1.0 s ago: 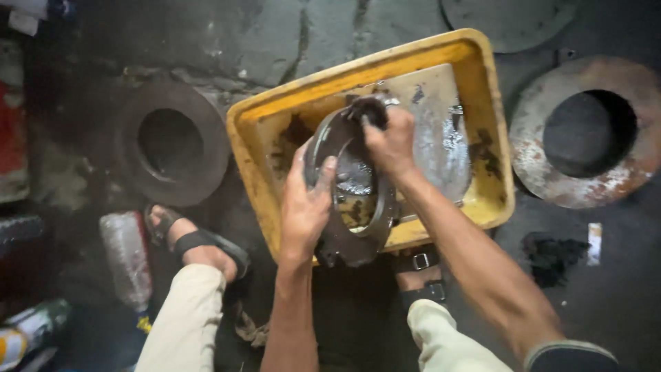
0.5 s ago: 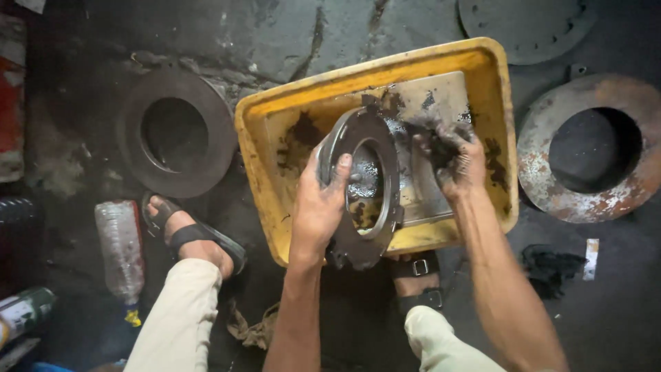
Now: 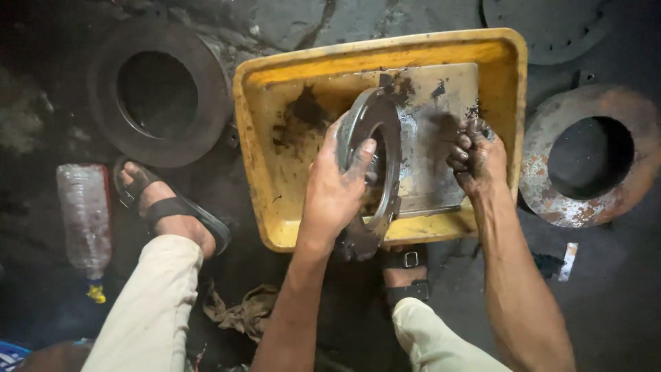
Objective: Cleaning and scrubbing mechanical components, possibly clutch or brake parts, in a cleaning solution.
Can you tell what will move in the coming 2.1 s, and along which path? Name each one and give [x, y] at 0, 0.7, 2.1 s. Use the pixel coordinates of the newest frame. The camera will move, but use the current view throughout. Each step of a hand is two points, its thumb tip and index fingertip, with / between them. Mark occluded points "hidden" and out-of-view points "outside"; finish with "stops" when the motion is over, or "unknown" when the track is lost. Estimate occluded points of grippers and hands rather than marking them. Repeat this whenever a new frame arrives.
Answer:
dark metal ring plate with tabs: [370, 170] [303, 169] [286, 155]
black greasy scrubbing rag: [454, 136] [407, 139] [381, 142]
left hand: [370, 143]/[355, 115] [308, 141]/[297, 113] [301, 134]/[270, 105]
right hand: [473, 121]/[464, 128] [432, 122]/[427, 138] [403, 136]/[394, 132]

